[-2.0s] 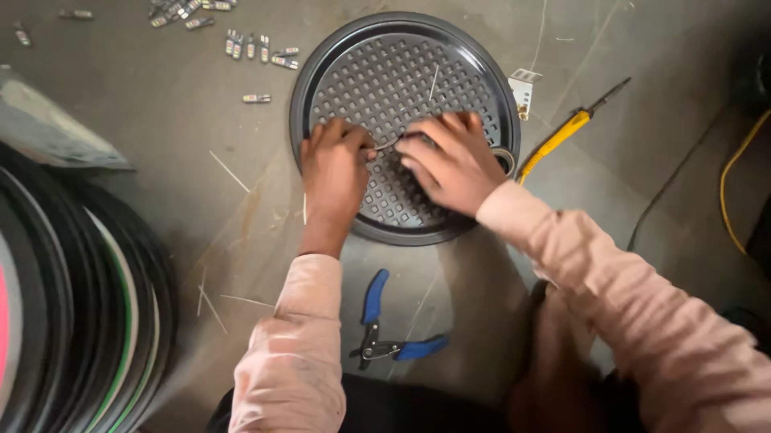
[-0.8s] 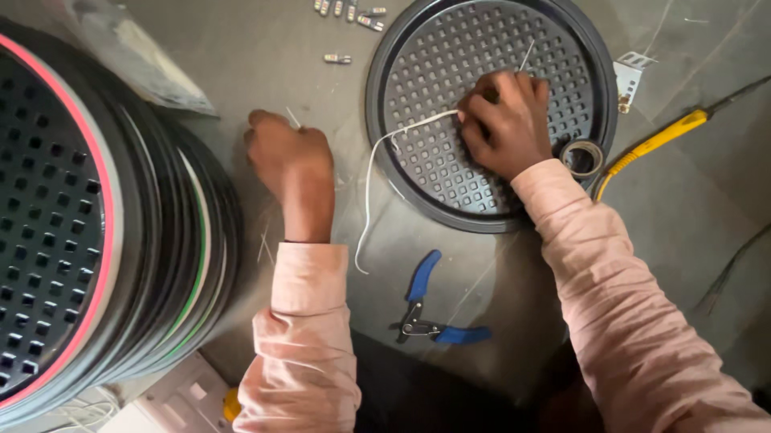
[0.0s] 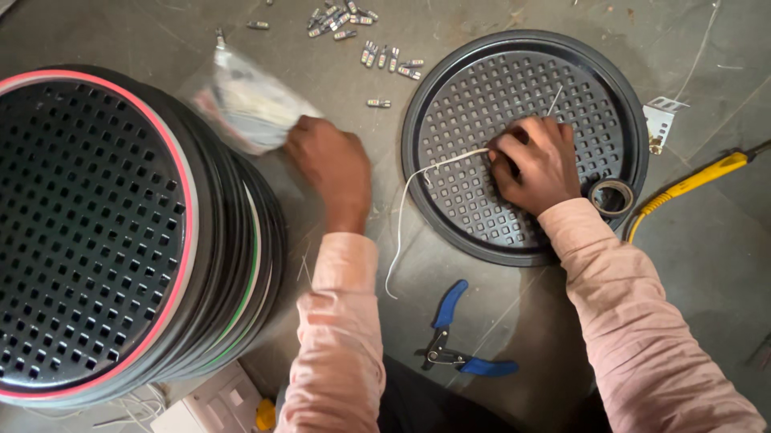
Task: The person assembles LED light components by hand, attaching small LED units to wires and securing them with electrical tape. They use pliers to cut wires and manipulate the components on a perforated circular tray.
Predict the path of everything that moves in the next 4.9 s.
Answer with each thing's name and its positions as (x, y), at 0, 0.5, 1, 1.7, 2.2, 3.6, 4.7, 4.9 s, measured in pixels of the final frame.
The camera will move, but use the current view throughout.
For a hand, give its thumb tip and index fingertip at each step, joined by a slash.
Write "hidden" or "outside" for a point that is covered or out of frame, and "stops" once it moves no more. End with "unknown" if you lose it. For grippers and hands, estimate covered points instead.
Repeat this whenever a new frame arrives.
round black perforated tray: (525, 148) (525, 148) (525, 148) (525, 148) (525, 148) (525, 148) (543, 135) (533, 139)
clear plastic bag of zip ties: (251, 106) (344, 95) (350, 114) stops
white wire with LED bulb: (420, 171) (417, 169) (422, 163) (440, 162) (453, 175) (491, 156) (449, 162) (450, 177)
white zip tie: hidden hidden hidden hidden (495, 150) (567, 120) (543, 179) (535, 182)
left hand: (339, 134)/(317, 131) (352, 109)/(342, 108) (345, 121)/(336, 123) (431, 125)/(441, 103) (452, 124)/(458, 107) (449, 151)/(420, 133) (419, 101)/(450, 107) (430, 121)/(459, 120)
right hand: (494, 158)/(495, 151) (498, 156)/(501, 144) (505, 151)/(508, 141) (512, 147)/(520, 128) (522, 163)/(525, 156) (590, 148)/(600, 143) (567, 210)/(565, 227) (564, 211)/(560, 226)

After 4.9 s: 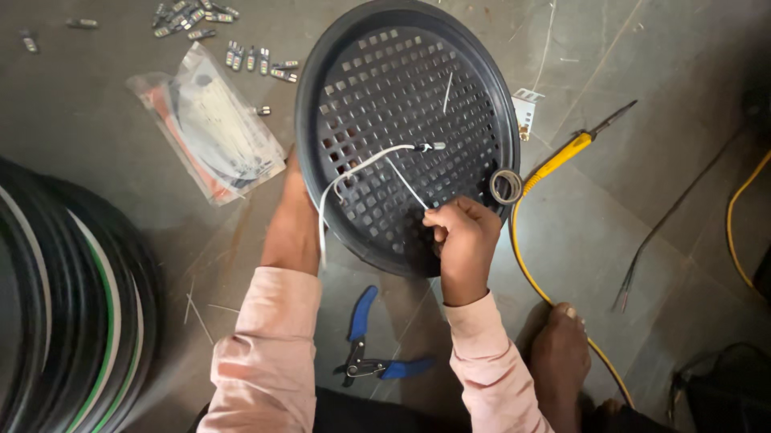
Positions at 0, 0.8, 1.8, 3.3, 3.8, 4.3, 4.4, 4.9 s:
round black perforated tray: (407, 137) (406, 136) (418, 151) stops
white wire with LED bulb: (334, 183) (347, 190) (375, 168) (389, 171) (383, 168) (387, 177) stops
white zip tie: (407, 184) (410, 182) (380, 166) (394, 168) (388, 164) (395, 171) (394, 168) (386, 164)
left hand: (301, 125)/(333, 121) (320, 138)/(353, 131) (352, 164)/(352, 137) (387, 166)/(394, 159) (372, 170)/(389, 149) (375, 183)/(392, 163) (369, 187)/(387, 166) (378, 179)/(383, 162)
right hand: (437, 210)/(436, 226) (437, 207)/(431, 219) (391, 180)/(400, 182) (396, 172)/(407, 170) (394, 173)/(404, 171) (398, 174)/(407, 172) (400, 173)/(408, 173) (401, 158)/(401, 149)

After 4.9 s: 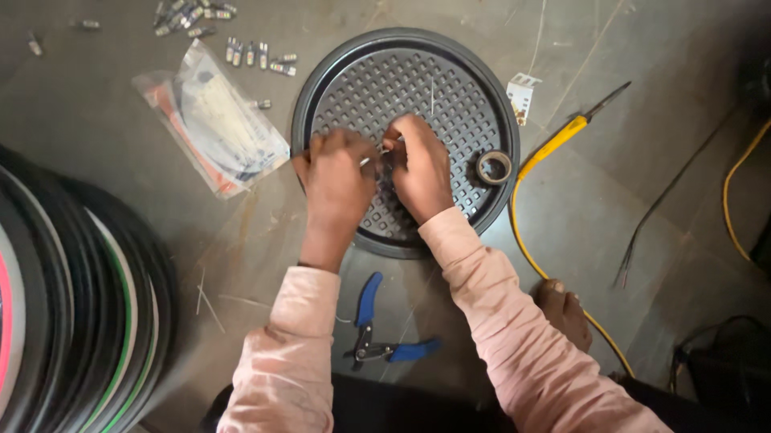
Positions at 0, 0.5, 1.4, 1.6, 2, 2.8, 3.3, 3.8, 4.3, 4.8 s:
blue-handled wire cutters: (377, 337) (377, 337) (377, 337) (377, 337) (377, 337) (377, 337) (357, 325) (369, 312) (424, 243) (404, 141)
left hand: (372, 169)/(376, 152) (381, 164)/(372, 145) (372, 158)/(372, 154) (373, 159)/(373, 152) (371, 159)/(372, 153) (362, 144)/(359, 130) (376, 146)/(372, 143) (344, 117)/(343, 113) (350, 125)/(358, 104) (374, 126)/(378, 115)
right hand: (393, 147)/(393, 137) (405, 155)/(399, 143) (395, 152)/(401, 150) (403, 143)/(404, 143) (383, 131)/(389, 129) (384, 264)/(387, 259) (367, 380)/(343, 345) (362, 376)/(356, 328) (389, 243)/(394, 235) (399, 169)/(404, 145)

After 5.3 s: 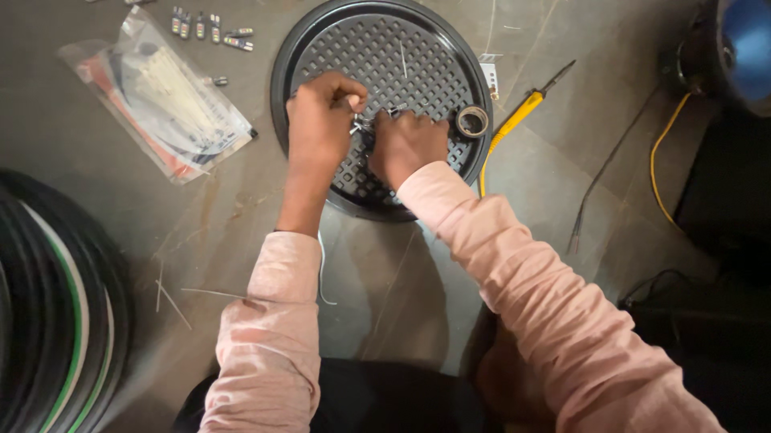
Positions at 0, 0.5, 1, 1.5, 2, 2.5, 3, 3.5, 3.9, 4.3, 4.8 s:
clear plastic bag of zip ties: (157, 97) (157, 97) (157, 97) (157, 97) (157, 97) (157, 97) (157, 97) (157, 97) (157, 97) (153, 88) (112, 91)
blue-handled wire cutters: (376, 124) (372, 127) (409, 152) (412, 151) (460, 153) (446, 162) (410, 190) (391, 192) (263, 298) (300, 321) (300, 321)
white wire with LED bulb: (320, 241) (320, 241) (317, 180) (325, 169) (358, 125) (313, 157) (305, 153) (319, 143) stops
left hand: (355, 102)/(359, 95) (340, 88)/(342, 78) (328, 194)/(284, 178) (304, 162)/(290, 172) (344, 125)/(332, 123) (404, 114)/(384, 108) (400, 121)/(391, 113) (331, 70)/(319, 62) (115, 122)/(123, 116) (154, 137)/(122, 120) (241, 145)/(164, 142)
right hand: (384, 147)/(386, 132) (378, 154)/(381, 130) (403, 171)/(416, 135) (409, 163)/(420, 135) (444, 142)/(451, 138) (435, 147)/(443, 140) (408, 160)/(421, 153) (401, 173)/(416, 157) (264, 334)/(247, 286) (235, 192)/(225, 178) (166, 111)/(167, 97)

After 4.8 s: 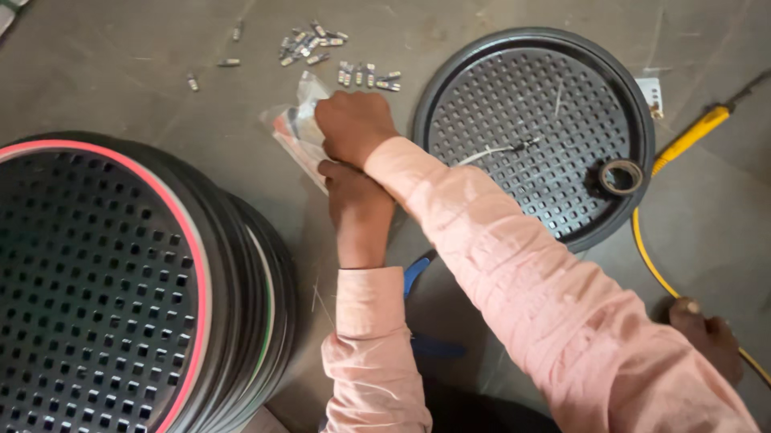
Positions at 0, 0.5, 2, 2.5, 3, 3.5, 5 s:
round black perforated tray: (534, 142) (534, 142) (529, 140) (522, 146) (531, 142) (529, 134) (516, 140)
clear plastic bag of zip ties: (304, 130) (297, 131) (325, 141) stops
white wire with LED bulb: (470, 159) (470, 159) (470, 159) (479, 195) (492, 197) (490, 196) (476, 197)
white zip tie: hidden hidden (612, 173) (589, 145) (604, 158) (604, 150) (611, 129)
left hand: (387, 167)/(331, 166) (385, 163)/(335, 166) (430, 126)/(414, 148) (437, 108)/(466, 105) (459, 96)/(486, 94) (468, 97)/(495, 94) (478, 80)/(502, 77)
right hand: (336, 142)/(337, 131) (327, 137)/(304, 130) (593, 163)/(597, 155) (584, 153)/(587, 146) (591, 164)/(592, 157) (586, 149)/(590, 142) (631, 153)/(655, 137)

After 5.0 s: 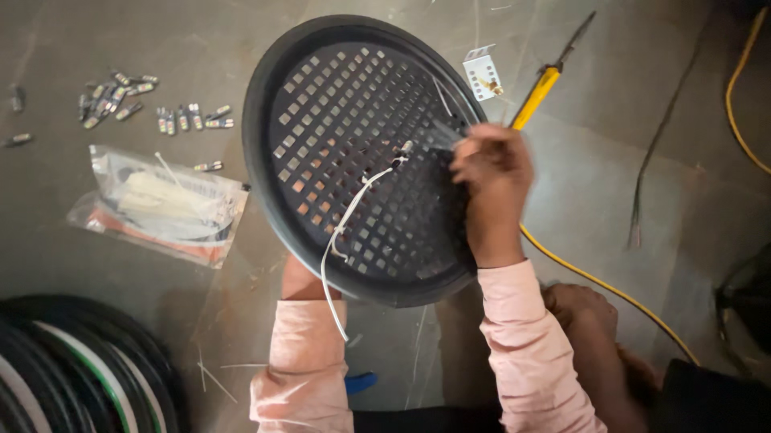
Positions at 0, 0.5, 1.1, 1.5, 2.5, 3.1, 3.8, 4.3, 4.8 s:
round black perforated tray: (371, 161) (383, 175) (407, 138) (395, 141) (377, 165) (378, 162) (385, 157) (389, 188) (372, 240)
clear plastic bag of zip ties: (163, 207) (163, 207) (129, 141) (171, 135) (188, 153) stops
white wire with LED bulb: (334, 237) (331, 238) (380, 157) (340, 261) (347, 230) (347, 227) (351, 229) (331, 264) (340, 336)
white zip tie: (448, 135) (493, 115) (575, 80) stops
white zip tie: hidden hidden hidden hidden (430, 162) (433, 152) (430, 153) (422, 177) (380, 230)
left hand: (308, 110)/(336, 100) (282, 169)/(305, 155) (325, 144)/(355, 140) (328, 128)/(360, 120) (327, 124)/(363, 116) (328, 126)/(365, 118) (322, 128)/(362, 120) (252, 200)/(288, 197) (278, 281)/(254, 307)
right hand: (474, 153)/(490, 133) (489, 129)/(509, 112) (136, 100)/(119, 88) (258, 95)/(244, 88) (487, 159)/(484, 163) (483, 153)/(479, 158) (473, 156)/(470, 160) (447, 174)/(455, 171) (406, 229)/(410, 224)

